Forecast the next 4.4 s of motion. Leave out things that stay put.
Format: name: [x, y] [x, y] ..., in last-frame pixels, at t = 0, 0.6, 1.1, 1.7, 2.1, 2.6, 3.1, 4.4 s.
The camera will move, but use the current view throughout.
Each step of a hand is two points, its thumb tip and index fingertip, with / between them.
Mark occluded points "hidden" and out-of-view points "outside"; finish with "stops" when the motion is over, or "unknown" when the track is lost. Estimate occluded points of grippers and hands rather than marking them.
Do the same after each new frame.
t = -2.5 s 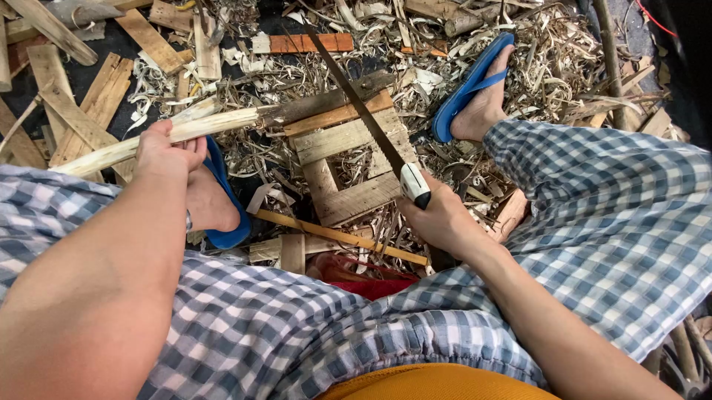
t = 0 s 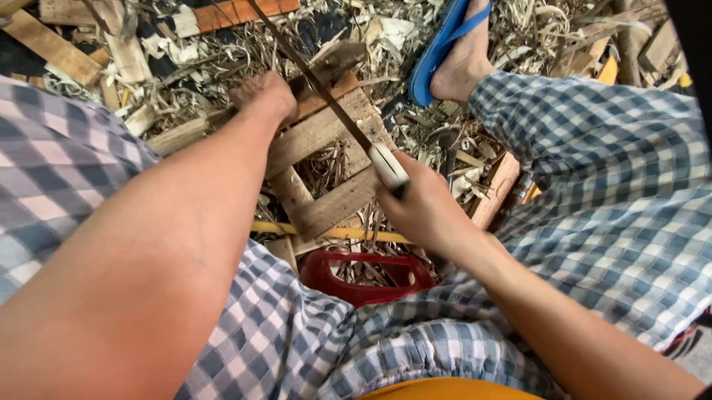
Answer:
hand saw with white and black handle: [358, 133] [346, 121] [335, 107] [352, 128] [338, 106] [335, 105] [338, 112] [332, 118]
partly debarked wooden stick: [234, 113] [229, 109] [235, 118] [236, 118] [236, 115] [233, 115] [238, 118] [239, 131]
left hand: [267, 94]/[271, 101] [269, 90]/[270, 96] [278, 95]/[269, 101] [272, 84]/[270, 102] [281, 109]/[273, 114] [273, 89]/[259, 111] [278, 97]/[263, 98] [282, 112]/[275, 117]
right hand: [380, 194]/[379, 157] [369, 172]/[367, 148] [355, 166]/[357, 135] [372, 184]/[370, 150] [363, 160]/[357, 134] [359, 163]/[358, 129] [361, 169]/[357, 147] [352, 174]/[351, 151]

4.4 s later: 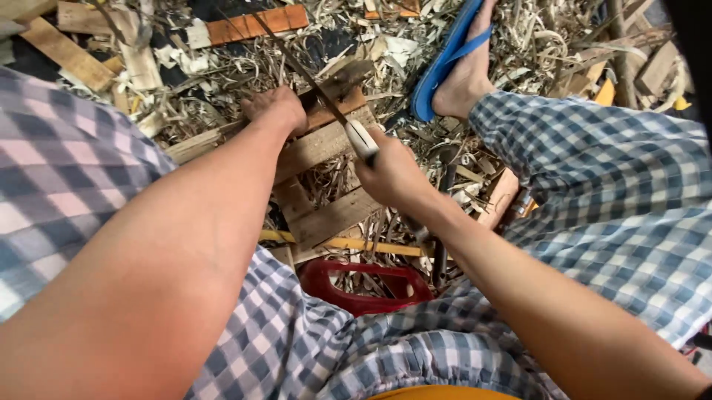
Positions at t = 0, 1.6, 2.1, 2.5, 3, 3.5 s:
hand saw with white and black handle: [338, 114] [332, 101] [337, 111] [331, 112] stops
left hand: [285, 106]/[278, 112] [265, 87]/[267, 87] [287, 84]/[279, 92] [278, 93]/[275, 100] [297, 115]/[269, 104] [290, 105]/[264, 100]
right hand: [357, 172]/[356, 147] [357, 152]/[350, 128] [360, 159]/[356, 143] [357, 162]/[354, 133] [345, 159]/[350, 139] [354, 163]/[348, 137]

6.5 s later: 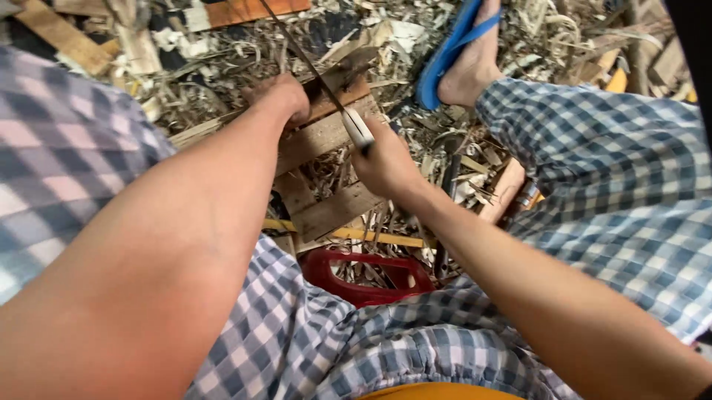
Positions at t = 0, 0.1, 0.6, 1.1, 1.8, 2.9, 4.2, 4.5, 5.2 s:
hand saw with white and black handle: [337, 103] [339, 100] [339, 101] [341, 93] [385, 159] [359, 123] [377, 127] [375, 126] [380, 131]
partly debarked wooden stick: [245, 112] [245, 108] [246, 96] [248, 104] [238, 92] [238, 103] [238, 82] [228, 75] [195, 83]
left hand: [285, 111]/[278, 102] [284, 108]/[277, 92] [283, 109]/[277, 92] [292, 108]/[278, 88] [286, 85]/[267, 78] [292, 104]/[284, 102] [262, 81]/[267, 76] [270, 55]/[276, 71] [131, 69]/[80, 69]
right hand: [362, 160]/[357, 127] [362, 155]/[357, 115] [361, 155]/[353, 123] [360, 145]/[355, 113] [399, 209]/[395, 176] [379, 180]/[375, 157] [400, 188]/[395, 169] [394, 197]/[394, 174] [390, 202]/[395, 170]

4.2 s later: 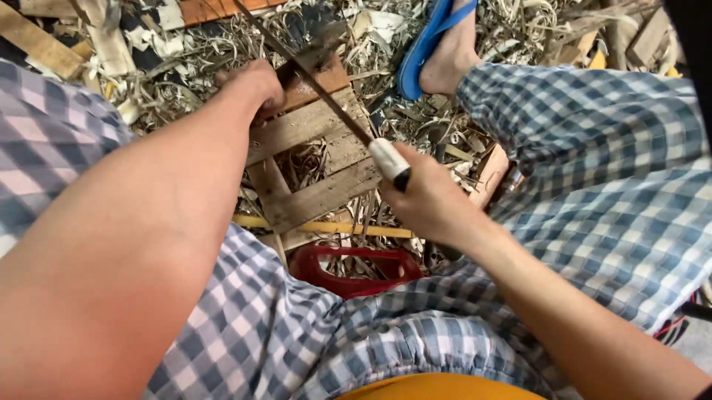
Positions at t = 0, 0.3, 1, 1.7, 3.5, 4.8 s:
hand saw with white and black handle: [358, 131] [355, 130] [360, 133] [355, 129] [378, 112] [367, 88]
partly debarked wooden stick: [227, 100] [218, 95] [185, 103] [194, 90] [203, 108] [199, 106]
left hand: [251, 98]/[255, 94] [257, 73]/[264, 88] [121, 92]/[73, 95] [94, 110]/[104, 119] [132, 166]/[116, 142] [100, 149]/[127, 145]
right hand: [385, 189]/[379, 171] [378, 197]/[378, 176] [375, 203]/[378, 172] [372, 196]/[373, 168] [403, 150]/[399, 174] [374, 150]/[380, 149]

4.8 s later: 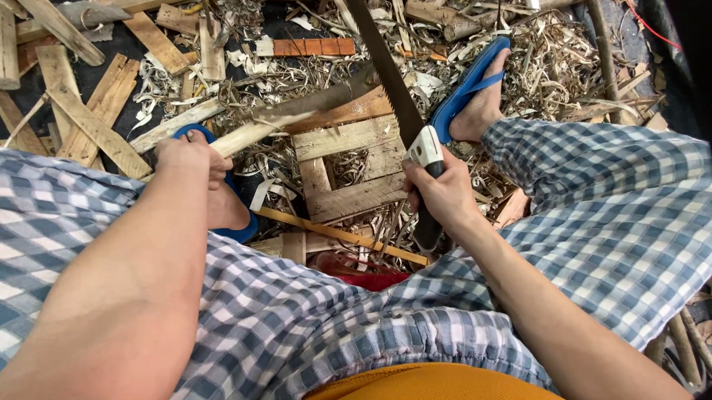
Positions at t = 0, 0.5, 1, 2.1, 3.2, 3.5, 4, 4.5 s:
hand saw with white and black handle: [408, 117] [394, 152] [390, 156] [393, 151] [392, 151] [392, 147] [400, 132] [409, 162]
partly debarked wooden stick: [258, 127] [261, 126] [262, 134] [270, 121] [282, 118] stops
left hand: [173, 145]/[194, 147] [220, 145]/[192, 131] [235, 166]/[177, 136] [265, 139]/[263, 110] [305, 132]/[303, 117] [317, 135]/[304, 124] [310, 132]/[304, 124] [308, 138]/[302, 123]
right hand: [407, 165]/[411, 165] [406, 209]/[406, 198] [401, 206]/[401, 185] [406, 202]/[414, 177] [400, 198]/[403, 177] [405, 199]/[403, 183] [415, 184]/[411, 176] [420, 207]/[415, 181]

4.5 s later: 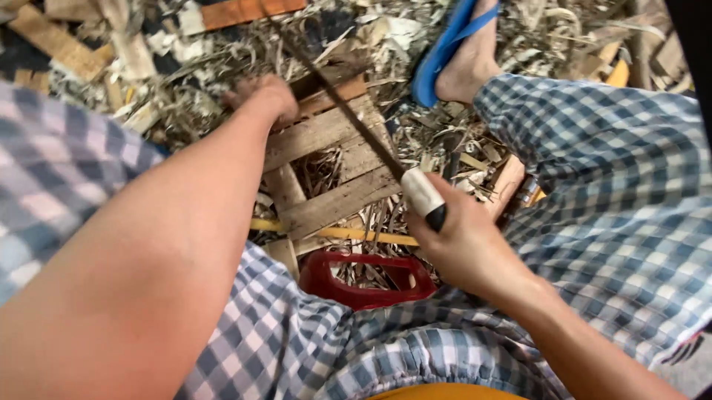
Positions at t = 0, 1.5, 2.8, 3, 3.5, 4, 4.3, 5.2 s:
hand saw with white and black handle: [392, 164] [376, 164] [343, 107] [384, 168] [387, 169] [379, 156] [363, 139] [390, 160]
left hand: [278, 120]/[268, 100] [285, 120]/[274, 111] [282, 117]/[270, 103] [289, 120]/[272, 110] [292, 116]/[271, 100] [292, 115]/[270, 108] [288, 112]/[269, 105] [277, 120]/[267, 117]
right hand: [409, 219]/[402, 182] [386, 213]/[395, 183] [361, 163]/[357, 138] [398, 221]/[395, 189] [398, 215]/[398, 196] [396, 215]/[392, 185] [385, 197]/[379, 175] [401, 222]/[397, 195]

